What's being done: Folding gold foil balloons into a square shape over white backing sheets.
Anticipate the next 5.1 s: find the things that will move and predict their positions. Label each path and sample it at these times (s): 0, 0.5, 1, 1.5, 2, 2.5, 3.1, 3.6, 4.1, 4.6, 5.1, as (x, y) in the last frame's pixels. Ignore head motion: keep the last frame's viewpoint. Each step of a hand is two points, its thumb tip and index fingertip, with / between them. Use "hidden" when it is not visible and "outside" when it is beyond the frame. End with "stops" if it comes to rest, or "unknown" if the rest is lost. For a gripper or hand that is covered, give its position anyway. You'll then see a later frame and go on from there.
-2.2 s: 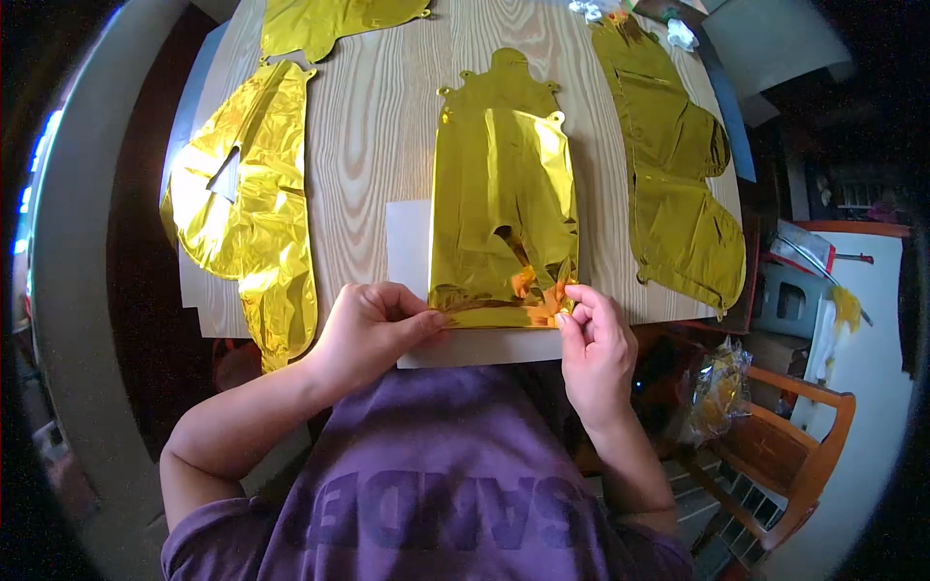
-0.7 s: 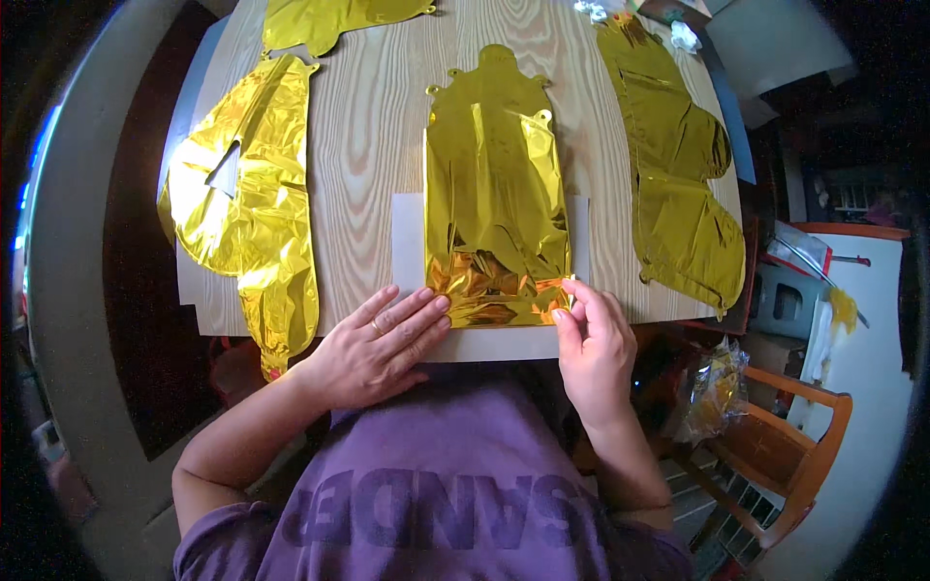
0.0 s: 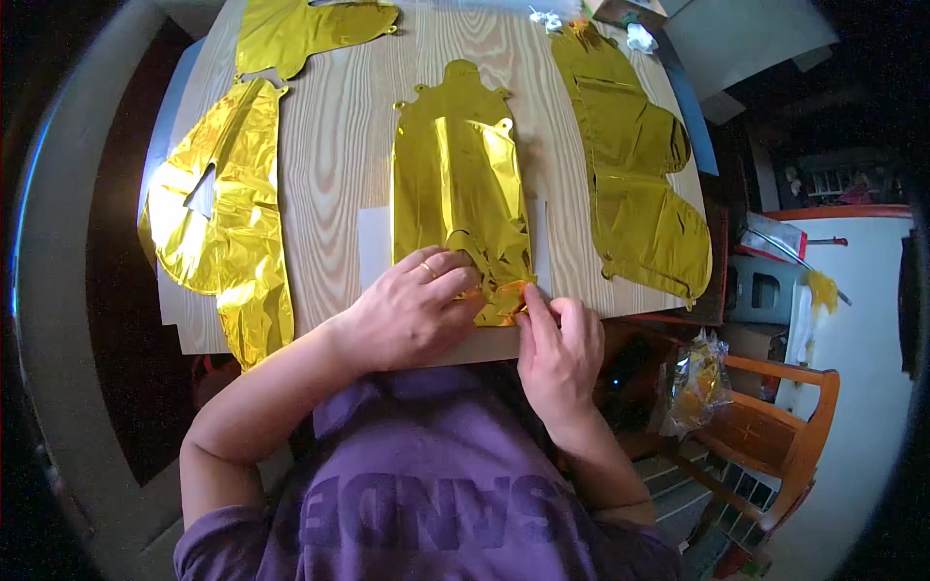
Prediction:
gold foil letter A balloon: (461, 211) (458, 206) (467, 202) (467, 223) (467, 211) (463, 209) (460, 206) (462, 209) (456, 206) (461, 214) (456, 229)
left hand: (460, 328)/(487, 296) (471, 326)/(509, 285) (487, 340)/(515, 303) (502, 221)/(532, 204) (474, 231)/(518, 197) (418, 287)/(429, 201) (432, 297)/(454, 228) (434, 279)/(460, 216) (432, 119)/(436, 75) (418, 367)/(428, 287) (400, 344)/(430, 306)
right hand: (523, 320)/(531, 286) (489, 356)/(486, 331) (489, 366)/(491, 334) (499, 364)/(489, 319) (504, 361)/(489, 316) (504, 362)/(489, 319) (508, 360)/(493, 319) (447, 364)/(425, 321) (443, 363)/(413, 323) (509, 372)/(536, 330) (514, 362)/(517, 330)

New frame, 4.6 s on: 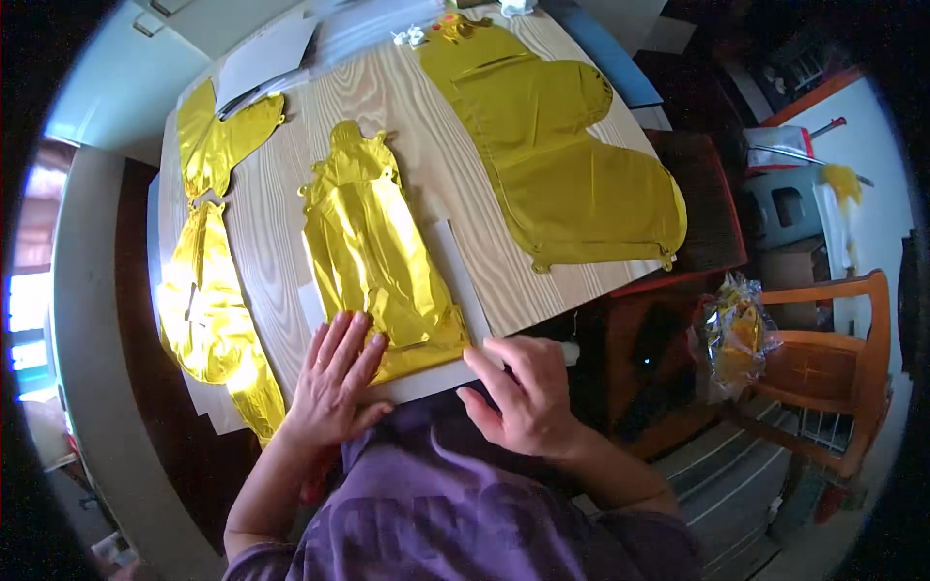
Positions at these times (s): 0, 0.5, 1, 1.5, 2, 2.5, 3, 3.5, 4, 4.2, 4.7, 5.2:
gold foil letter A balloon: (378, 261) (383, 275) (416, 328) (392, 385) (394, 396) (412, 454) (411, 329) (420, 310) (430, 330) (424, 336) (430, 335) (422, 341)
white backing sheet: (395, 320) (402, 328) (436, 390) (410, 431) (416, 444) (418, 466) (424, 342) (426, 332) (429, 352) stops
left hand: (395, 406)/(379, 333) (373, 389)/(385, 350) (399, 455)/(409, 406) (333, 413)/(302, 330) (354, 420)/(306, 345) (356, 450)/(350, 429) (338, 320)/(325, 327) (436, 347)/(399, 267) (451, 376)/(409, 302) (422, 362)/(378, 289) (402, 330)/(386, 285) (395, 331)/(382, 288)
right hand: (465, 395)/(469, 351) (475, 383)/(464, 353) (487, 383)/(481, 360) (474, 414)/(460, 390) (479, 420)/(470, 333) (483, 428)/(491, 416) (443, 258)/(472, 261) (482, 266)/(514, 225) (498, 354)/(525, 317) (501, 356)/(520, 312) (521, 347)/(533, 314) (521, 355)/(535, 350)

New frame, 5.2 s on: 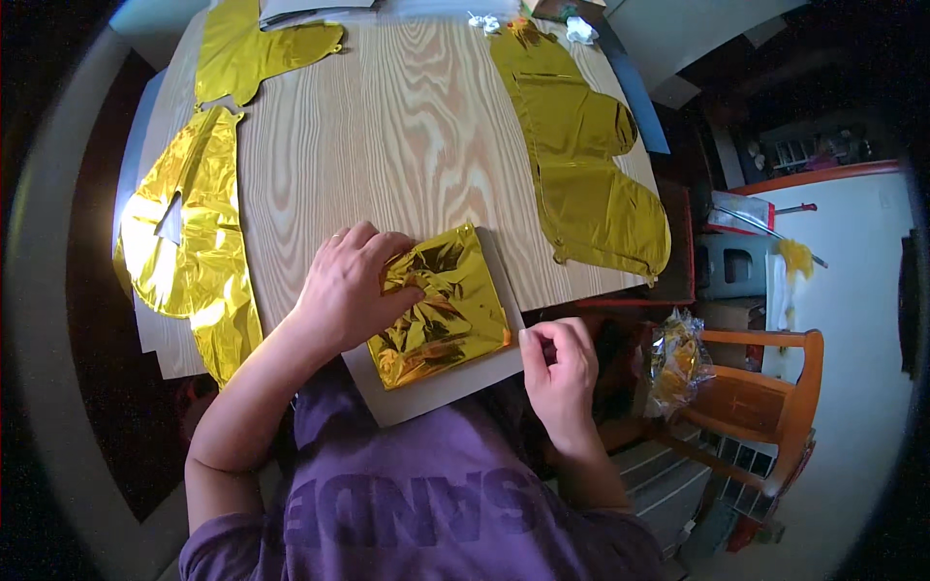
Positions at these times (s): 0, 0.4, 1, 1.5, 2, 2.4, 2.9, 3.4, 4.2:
gold foil letter A balloon: (433, 305) (433, 299) (430, 299) (430, 292) (421, 285) (416, 274) (413, 272) (416, 269) (423, 276)
white backing sheet: (432, 322) (433, 320) (430, 319) (422, 313) (418, 308) (409, 298) (407, 295) (411, 293) (416, 296)
left hand: (409, 290)/(405, 244) (413, 284)/(401, 244) (421, 278)/(400, 247) (431, 303)/(456, 249) (443, 331)/(469, 289) (432, 317)/(453, 276) (429, 309)/(451, 265) (405, 371)/(424, 335) (369, 369)/(387, 336)
right hand: (523, 334)/(535, 332) (502, 332)/(518, 335) (505, 324)/(540, 316) (495, 317)/(520, 310) (506, 323)/(513, 312) (503, 325)/(508, 314) (469, 360)/(454, 326) (463, 364)/(457, 323) (473, 375)/(480, 322)

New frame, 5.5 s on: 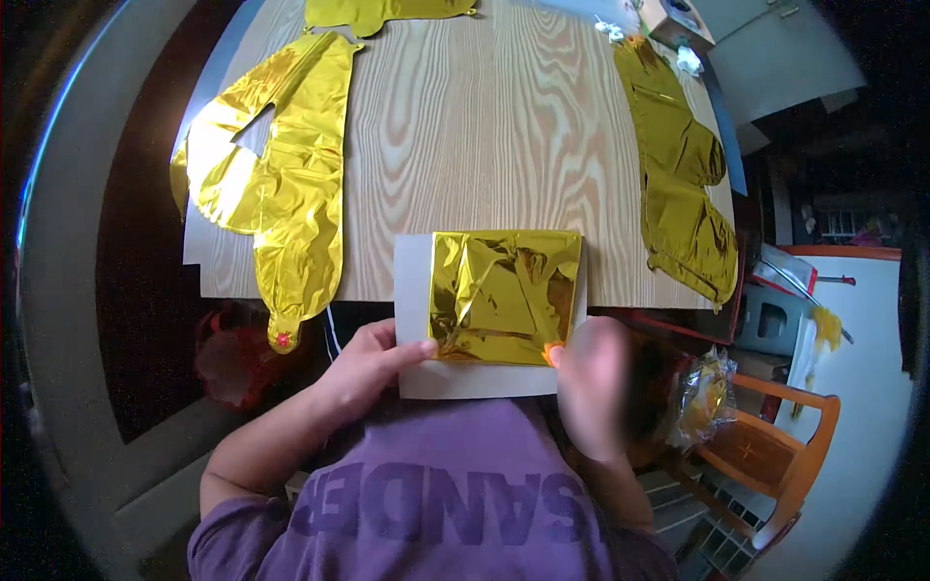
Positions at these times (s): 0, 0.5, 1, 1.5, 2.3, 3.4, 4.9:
gold foil letter A balloon: (504, 298) (506, 307) (518, 292) (507, 265) (515, 271) (498, 321) (500, 422)
white backing sheet: (490, 317) (492, 327) (505, 335) (500, 328) (502, 340) (477, 384) (478, 431)
left hand: (432, 340)/(441, 337) (439, 364)/(444, 346) (447, 374)/(449, 349) (450, 367)/(448, 340) (447, 378)/(442, 344) (429, 323)/(429, 243) (413, 398)/(408, 381)
right hand: (556, 348)/(582, 319) (562, 363)/(597, 321) (577, 379)/(622, 336) (564, 361)/(598, 327) (571, 340)/(568, 325) (564, 331)/(561, 313) (590, 392)/(588, 377)

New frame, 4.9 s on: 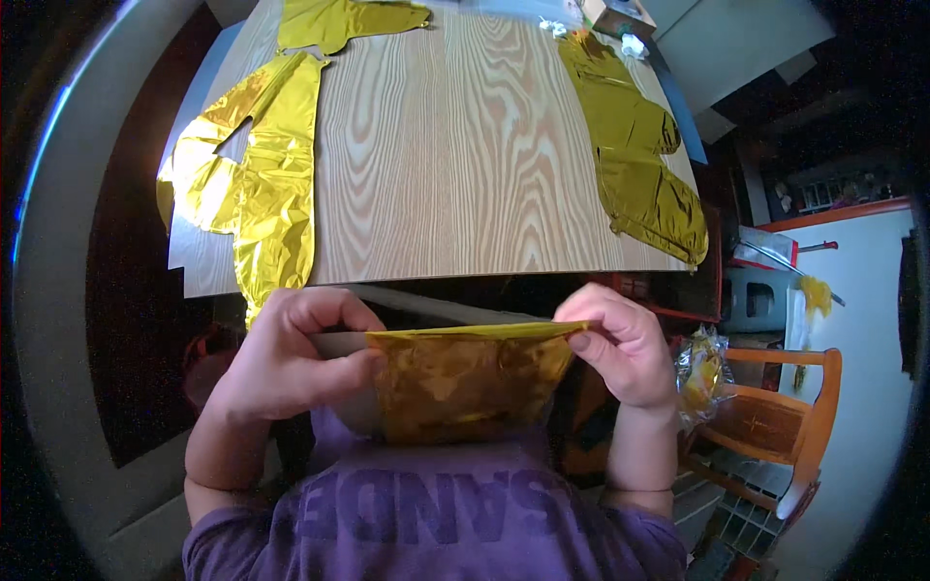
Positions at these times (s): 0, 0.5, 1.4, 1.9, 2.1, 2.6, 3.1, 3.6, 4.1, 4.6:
gold foil letter A balloon: (472, 378) (479, 246) (478, 254) (475, 243) (477, 240) (471, 232) (472, 232) (469, 233) (470, 239) (472, 242)
white backing sheet: (450, 389) (473, 265) (468, 272) (476, 260) (474, 256) stops
left hand: (381, 354)/(375, 341) (409, 201)/(406, 159) (486, 257)/(496, 188) (489, 266)/(496, 193) (492, 266)/(498, 190) (515, 279)/(523, 199) (514, 279)/(523, 196) (511, 263)/(519, 178) (516, 261)/(517, 183) (518, 252)/(517, 175)
right hand: (564, 339)/(561, 328) (523, 186)/(538, 208) (552, 307)/(545, 318) (559, 292)/(549, 305) (558, 287)/(545, 299) (556, 281)/(542, 291) (570, 292)/(585, 290) (540, 278)/(538, 292) (542, 278)/(536, 285) (539, 265)/(530, 277)

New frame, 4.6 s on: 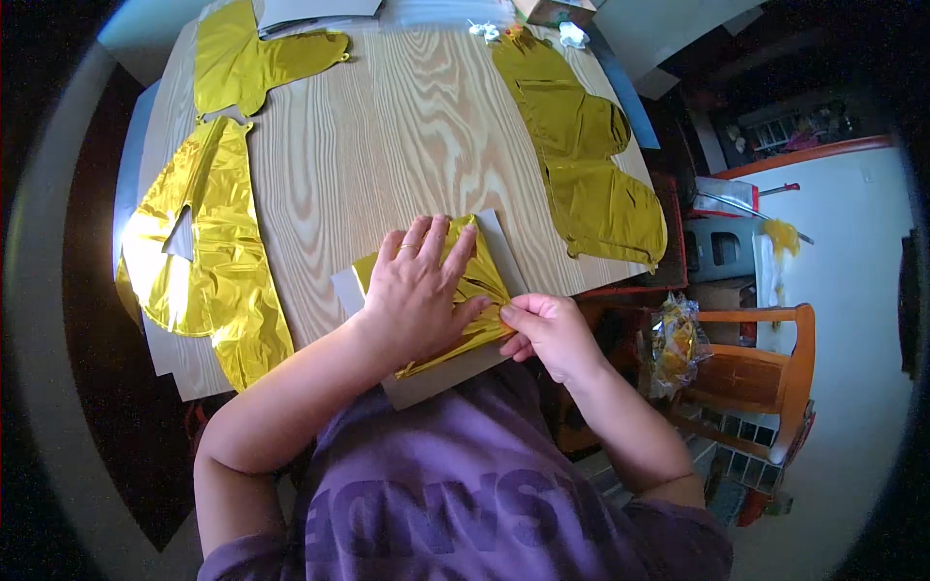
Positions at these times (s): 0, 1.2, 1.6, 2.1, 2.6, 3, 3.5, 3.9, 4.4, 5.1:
gold foil letter A balloon: (434, 295) (453, 281) (463, 277) (479, 272) stops
white backing sheet: (439, 306) (439, 306) (439, 306) (488, 290) stops
left hand: (481, 299)/(468, 223) (397, 333)/(404, 321) (440, 344)/(450, 352) (477, 352)/(475, 370) (447, 354)/(431, 358) (510, 294)/(520, 245) (522, 304)/(531, 242) (520, 310)/(533, 243) (515, 316)/(532, 244) (514, 316)/(526, 247)
right hand: (502, 303)/(496, 313) (523, 287)/(521, 296) (532, 279)/(526, 289) (547, 270)/(550, 279) (544, 284)/(557, 290) (545, 285)/(556, 290) (548, 284)/(560, 281) (565, 299)/(587, 301) (557, 295)/(549, 297) (562, 298)/(549, 298)

